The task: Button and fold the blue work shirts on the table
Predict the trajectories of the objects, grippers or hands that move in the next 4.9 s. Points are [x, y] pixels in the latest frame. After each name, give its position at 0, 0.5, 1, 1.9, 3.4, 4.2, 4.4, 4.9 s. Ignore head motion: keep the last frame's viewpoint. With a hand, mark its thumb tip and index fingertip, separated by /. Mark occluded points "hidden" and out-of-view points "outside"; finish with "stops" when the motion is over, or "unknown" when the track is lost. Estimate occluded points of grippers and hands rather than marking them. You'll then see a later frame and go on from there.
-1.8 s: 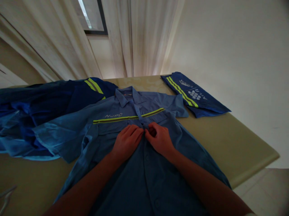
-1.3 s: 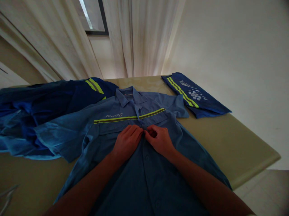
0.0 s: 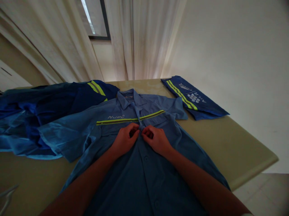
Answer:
light blue short-sleeved work shirt: [142, 151] [142, 152] [142, 152] [140, 151] [143, 151] [141, 150] [142, 154] [141, 169]
left hand: [140, 131]/[141, 129] [141, 132]/[140, 129] [141, 131]/[139, 132] [140, 129]/[138, 130] [137, 127]/[139, 126] [128, 129]/[129, 119] [129, 138]/[131, 126] [142, 165]/[140, 145]
right hand: [143, 136]/[143, 134] [144, 136]/[143, 135] [142, 136]/[142, 135] [141, 134]/[140, 134] [147, 127]/[144, 125] [151, 124]/[157, 114] [157, 131]/[158, 122] outside/[154, 214]

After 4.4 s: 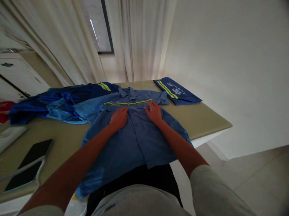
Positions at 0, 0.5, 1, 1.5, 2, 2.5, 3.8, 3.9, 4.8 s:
left hand: [127, 114]/[128, 109] [134, 125]/[134, 117] [74, 187]/[83, 168] [95, 193]/[110, 174] [139, 164]/[141, 151] [88, 118]/[83, 116] [126, 99]/[128, 96] [122, 105]/[127, 99] [102, 97]/[102, 97]
right hand: [145, 108]/[146, 104] [154, 161]/[140, 146] [196, 141]/[190, 135] [191, 153]/[186, 142] [152, 154]/[150, 154] [141, 137]/[139, 132] [142, 97]/[141, 96] [146, 94]/[145, 94] [131, 106]/[132, 99]

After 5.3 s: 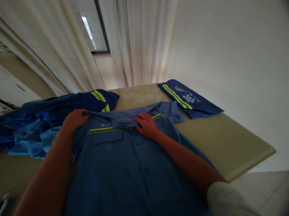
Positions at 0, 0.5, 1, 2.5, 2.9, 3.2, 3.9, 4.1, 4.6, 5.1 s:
light blue short-sleeved work shirt: [138, 155] [139, 155] [139, 156] [140, 157] [139, 157] [140, 158] stops
left hand: [91, 114]/[89, 113] [137, 124]/[138, 116] [167, 130]/[165, 118] [150, 112]/[144, 106] [138, 114]/[140, 105] [141, 118]/[140, 108] [136, 127]/[138, 126] [133, 127]/[137, 127] [134, 131]/[134, 129] [148, 108]/[146, 105]
right hand: [136, 126]/[133, 121] [147, 110]/[146, 109] [172, 114]/[178, 107] [161, 129]/[155, 127] [160, 131]/[155, 130] [158, 137]/[153, 133] [151, 134]/[154, 132] [152, 138]/[154, 134] [154, 136]/[154, 137] [164, 123]/[163, 117]

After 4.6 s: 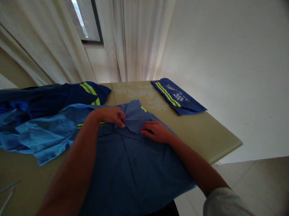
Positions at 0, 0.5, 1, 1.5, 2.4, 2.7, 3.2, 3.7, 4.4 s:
light blue short-sleeved work shirt: [128, 152] [128, 153] [127, 153] [126, 155] [127, 161] [127, 159] stops
left hand: [124, 125]/[125, 123] [139, 103]/[137, 101] [140, 104]/[137, 102] [98, 105]/[94, 99] [59, 122]/[60, 113] [90, 154]/[103, 133] [59, 148]/[72, 136] [87, 111]/[89, 103] [101, 117]/[103, 110]
right hand: [143, 130]/[143, 131] [154, 119]/[153, 113] [151, 118]/[154, 116] [153, 117]/[155, 115] [153, 118]/[153, 113] stops

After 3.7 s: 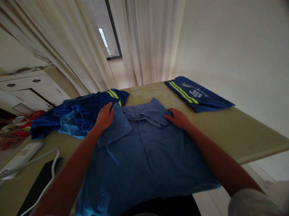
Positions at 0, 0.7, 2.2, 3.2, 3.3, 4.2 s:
light blue short-sleeved work shirt: [144, 150] [143, 151] [144, 150] [144, 151] [144, 150] [145, 140]
left hand: [112, 110]/[114, 105] [123, 116]/[124, 110] [118, 107]/[117, 108] [118, 109]/[118, 111] [118, 108]/[118, 110] [132, 112]/[131, 104]
right hand: [165, 115]/[167, 111] [165, 116]/[166, 111] [153, 105]/[154, 103] [152, 113]/[153, 114] [153, 105]/[154, 106] [148, 101]/[151, 94]

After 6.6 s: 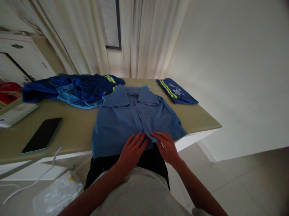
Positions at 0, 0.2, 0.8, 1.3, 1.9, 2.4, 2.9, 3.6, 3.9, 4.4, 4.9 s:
light blue short-sleeved work shirt: [136, 118] [137, 117] [135, 121] [135, 120] [135, 122] [135, 121] [136, 121] [135, 99] [135, 100] [135, 120] [135, 120]
left hand: [141, 147]/[150, 138] [144, 145]/[151, 138] [138, 146]/[144, 141] [146, 146]/[151, 139] [95, 156]/[100, 140] [92, 154]/[105, 142] [88, 153]/[98, 144] [109, 86]/[102, 78] [107, 108]/[105, 108] [101, 114]/[97, 111] [105, 110]/[100, 110]
right hand: [158, 139]/[152, 133] [158, 141]/[151, 133] [159, 144]/[150, 139] [153, 149]/[146, 140] [180, 143]/[173, 132] [186, 142]/[174, 131] [186, 140]/[179, 135] [166, 90]/[169, 88] [164, 106]/[166, 102] [170, 113]/[169, 107] [163, 107]/[161, 107]

